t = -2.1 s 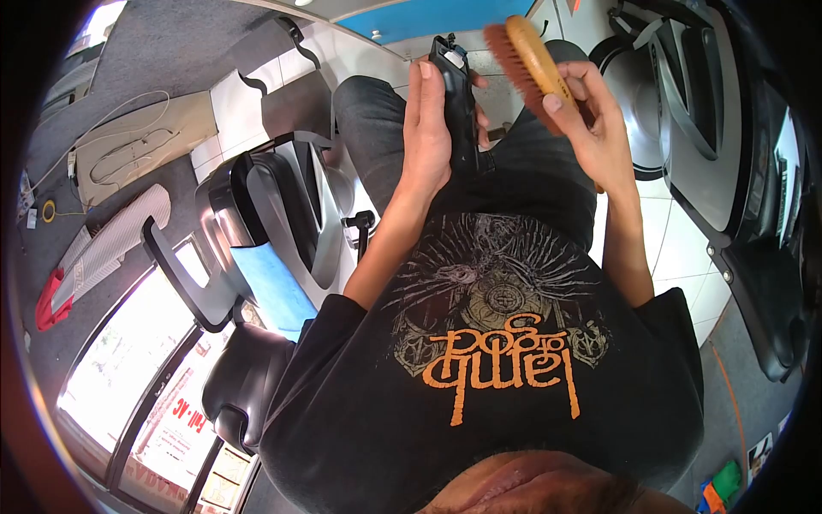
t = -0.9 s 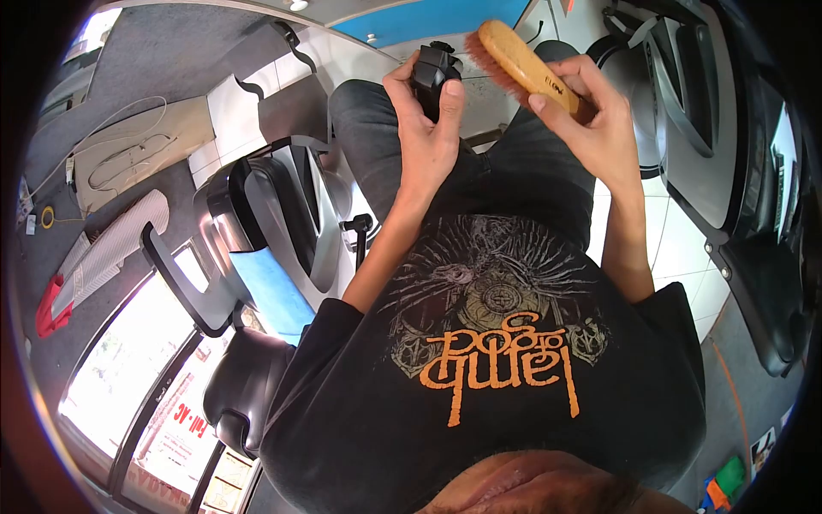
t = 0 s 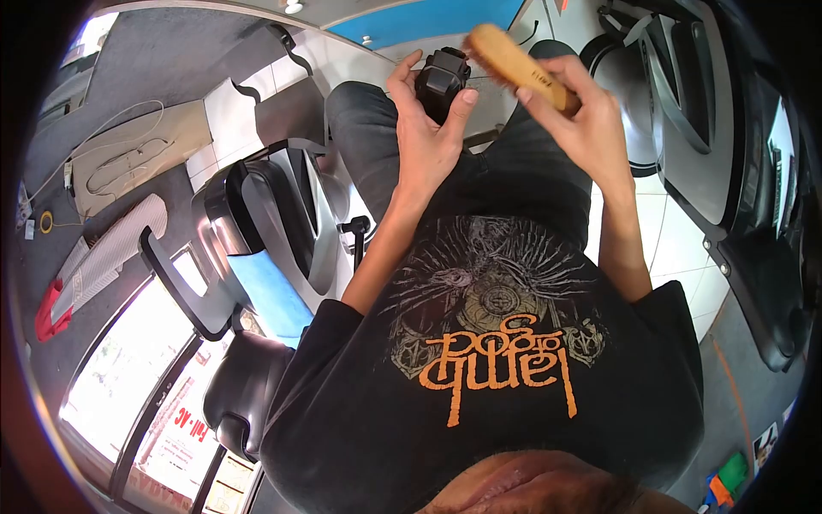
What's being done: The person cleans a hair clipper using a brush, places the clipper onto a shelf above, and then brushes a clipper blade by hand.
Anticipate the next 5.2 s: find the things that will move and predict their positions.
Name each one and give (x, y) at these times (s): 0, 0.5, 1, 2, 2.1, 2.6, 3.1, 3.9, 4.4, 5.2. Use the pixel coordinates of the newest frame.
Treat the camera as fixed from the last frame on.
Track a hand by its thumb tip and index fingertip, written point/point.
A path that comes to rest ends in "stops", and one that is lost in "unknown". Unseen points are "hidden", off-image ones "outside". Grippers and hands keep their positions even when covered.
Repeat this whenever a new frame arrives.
black hair clipper: (439, 86) (447, 93) (446, 97) (445, 104) (440, 100) (434, 132) (434, 129) (432, 126) (434, 109) (462, 101)
wooden brush with brown bristles: (523, 72) (523, 71) (540, 70) (558, 71) (557, 62) (521, 67) (497, 84) (525, 62) (492, 99) (511, 109)
left hand: (480, 92)/(419, 55) (478, 104)/(420, 57) (481, 107)/(419, 60) (476, 116)/(432, 66) (466, 121)/(443, 66) (374, 93)/(461, 86) (373, 83)/(453, 77) (379, 77)/(485, 67) (374, 82)/(438, 68) (408, 66)/(445, 72)
right hand: (526, 96)/(541, 75) (528, 95)/(539, 71) (549, 95)/(554, 64) (571, 88)/(571, 60) (567, 81)/(566, 55) (519, 91)/(518, 51) (507, 110)/(498, 67) (501, 93)/(504, 62) (464, 137)/(462, 93) (468, 151)/(472, 112)

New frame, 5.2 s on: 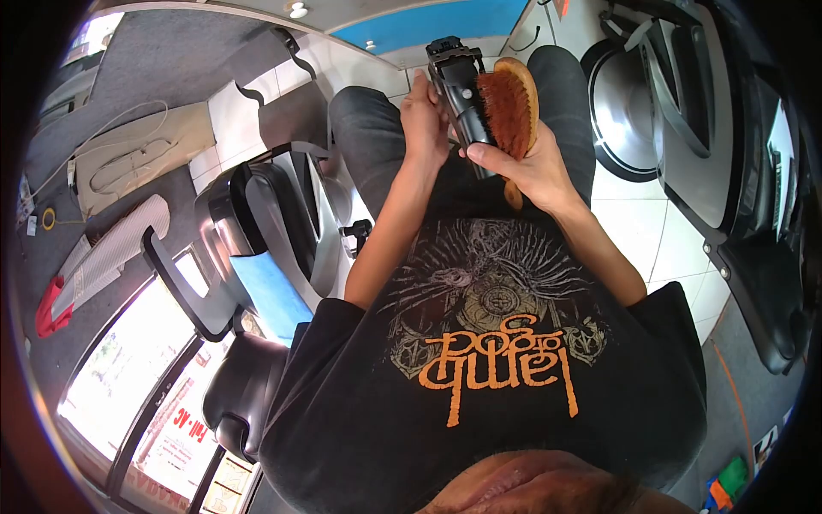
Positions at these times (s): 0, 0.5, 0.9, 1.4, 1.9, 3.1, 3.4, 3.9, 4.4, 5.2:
black hair clipper: (464, 107) (464, 100) (453, 96) (440, 93) (445, 95) (458, 107) (471, 120) (493, 142) (491, 140) (486, 127)
wooden brush with brown bristles: (511, 114) (513, 117) (496, 125) (525, 87) (518, 93) (544, 72) (553, 77) (550, 74) (562, 81) (589, 95)
left hand: (411, 71)/(447, 77) (413, 71)/(436, 58) (417, 77)/(452, 57) (461, 96)/(445, 68) (464, 104)/(441, 61) (492, 124)/(461, 72) (481, 131)/(472, 83) (481, 117)/(502, 105) (479, 115)/(498, 101) (524, 167)/(489, 88)
right hand: (469, 156)/(473, 117) (472, 156)/(477, 103) (472, 154)/(481, 92) (512, 119)/(530, 80) (508, 109)/(512, 65) (533, 82)/(541, 50) (516, 115)/(513, 70) (502, 108)/(510, 88) (511, 113)/(513, 91) (523, 127)/(529, 104)

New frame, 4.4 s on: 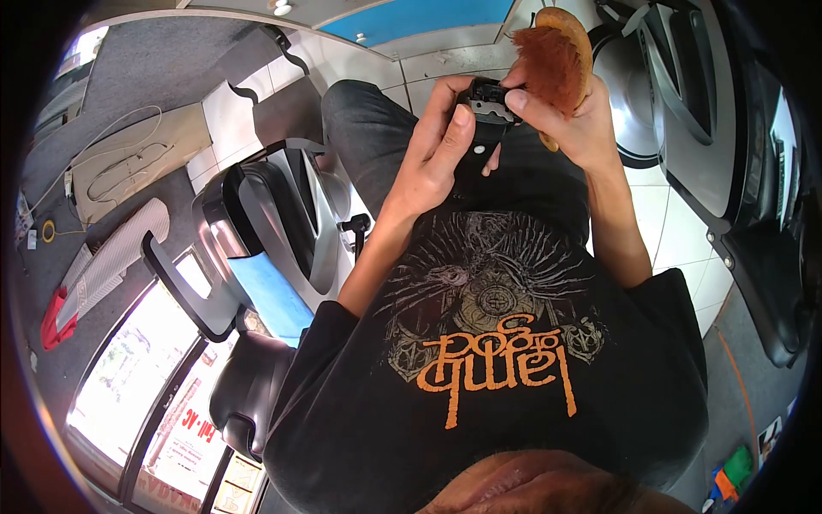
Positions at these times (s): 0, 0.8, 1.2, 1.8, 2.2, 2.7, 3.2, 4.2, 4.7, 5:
black hair clipper: (483, 131) (477, 119) (481, 124) (477, 112) (476, 111) (455, 105) (463, 110) (456, 104) stops
wooden brush with brown bristles: (556, 67) (586, 81) (598, 93) (588, 93) (590, 95) (581, 85) (595, 85) (557, 79) (561, 86) (567, 70)
left hand: (468, 106)/(490, 90) (518, 159)/(479, 77) (523, 172)/(484, 86) (519, 152)/(477, 77) (519, 151)/(477, 79) (484, 140)/(449, 67) (493, 154)/(458, 73) (499, 131)/(461, 71) (500, 132)/(458, 70) (500, 130)/(457, 66)
right hand: (503, 102)/(505, 79) (516, 116)/(522, 93) (520, 128)/(525, 93) (511, 134)/(519, 76) (510, 133)/(516, 79) (508, 121)/(514, 70) (520, 108)/(529, 76) (542, 89)/(568, 72) (544, 101)/(571, 75) (555, 79)/(580, 62)

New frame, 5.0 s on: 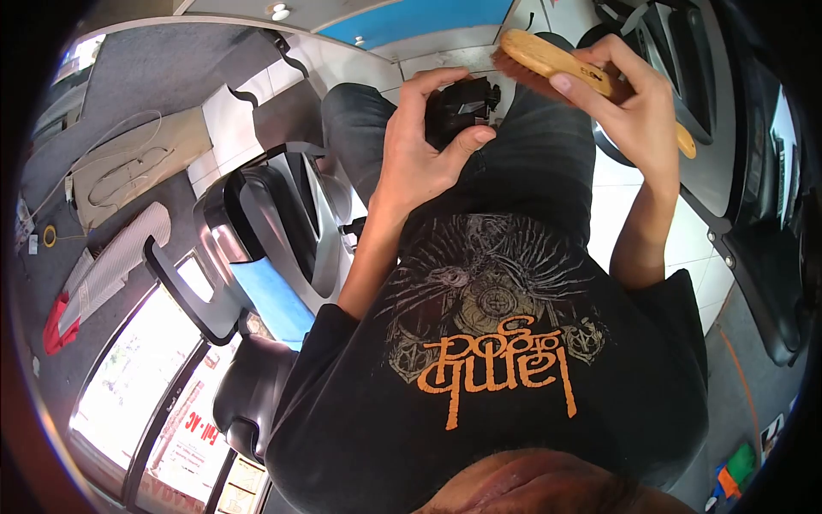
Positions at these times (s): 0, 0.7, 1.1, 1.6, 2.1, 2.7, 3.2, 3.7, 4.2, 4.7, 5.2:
black hair clipper: (456, 109) (452, 108) (452, 127) (451, 126) (449, 124) (440, 125) (399, 134) (422, 133) (433, 134) (441, 134) (442, 133)
wooden brush with brown bristles: (566, 73) (548, 65) (525, 78) (513, 69) (502, 81) (519, 61) (504, 68) stops
left hand: (499, 135)/(456, 71) (487, 131)/(451, 68) (424, 100)/(444, 66) (390, 84)/(440, 67) (383, 80)/(440, 73) (373, 79)/(443, 71) (346, 86)/(416, 77) (356, 80)/(449, 60) (355, 87)/(456, 65) (362, 94)/(455, 66) (368, 92)/(448, 63)
right hand: (554, 82)/(579, 65) (550, 62)/(561, 55) (525, 96)/(535, 69) (513, 90)/(522, 64) (497, 100)/(512, 67) (509, 68)/(522, 52) (507, 78)/(516, 63) stops

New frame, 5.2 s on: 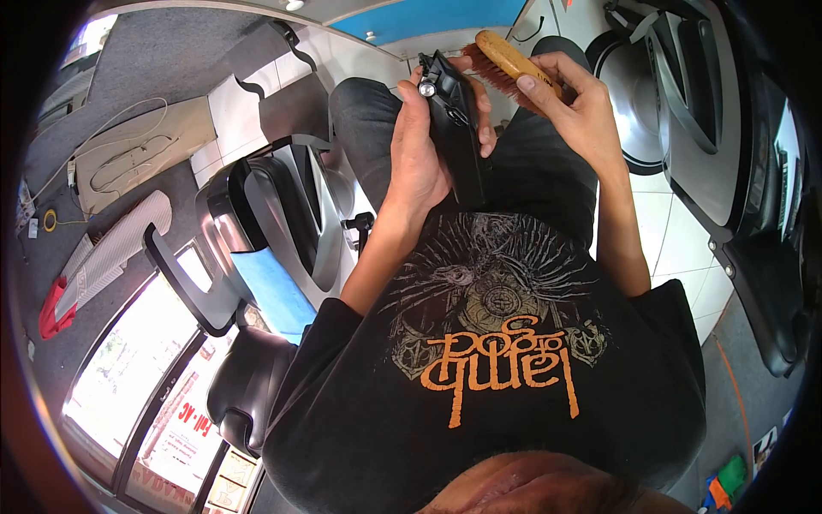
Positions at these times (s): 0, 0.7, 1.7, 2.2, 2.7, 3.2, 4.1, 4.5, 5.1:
black hair clipper: (455, 128) (439, 124) (427, 130) (425, 131) (425, 135) (430, 134) (455, 105) (458, 104) (461, 109)
wooden brush with brown bristles: (515, 72) (515, 72) (510, 73) (510, 75) (511, 78) (512, 78) (535, 73) (546, 65) (551, 90)
left hand: (382, 83)/(463, 59) (362, 77)/(451, 62) (363, 71)/(449, 69) (371, 73)/(459, 72) (375, 72)/(462, 79) (375, 72)/(463, 79) (500, 112)/(450, 75) (500, 113)/(445, 73) (494, 126)/(450, 79)
right hand: (520, 81)/(525, 68) (518, 82)/(524, 68) (518, 80)/(524, 75) (516, 80)/(524, 79) (517, 83)/(524, 81) (517, 86)/(523, 74) (531, 92)/(546, 65) (540, 78)/(556, 56) (541, 104)/(555, 74)

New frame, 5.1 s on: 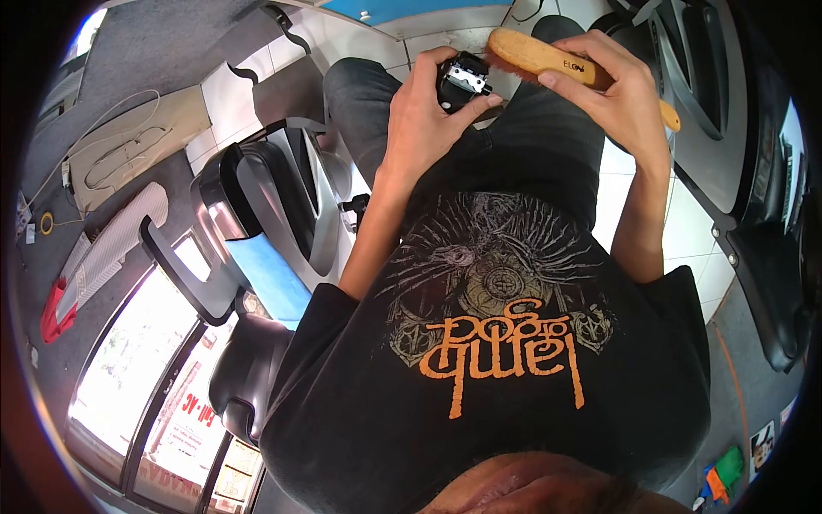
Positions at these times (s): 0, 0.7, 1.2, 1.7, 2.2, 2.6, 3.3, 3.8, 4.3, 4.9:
black hair clipper: (460, 85) (454, 77) (458, 109) (437, 110) (435, 108) (429, 107) (452, 108) stops
wooden brush with brown bristles: (555, 66) (544, 57) (533, 40) (515, 54) (534, 35) (533, 36) (530, 42) stops
left hand: (494, 103)/(448, 55) (502, 88)/(448, 49) (447, 60)/(475, 65) (374, 50)/(485, 50) (371, 44)/(478, 47) (365, 48)/(478, 43) (385, 53)/(474, 59) (391, 54)/(474, 65) (391, 58)/(476, 66) (390, 60)/(481, 63)
right hand: (544, 80)/(559, 50) (536, 73)/(550, 43) (526, 62)/(539, 35) (511, 71)/(523, 42) (523, 48)/(539, 28) (525, 50)/(542, 30) (531, 65)/(545, 33) stops

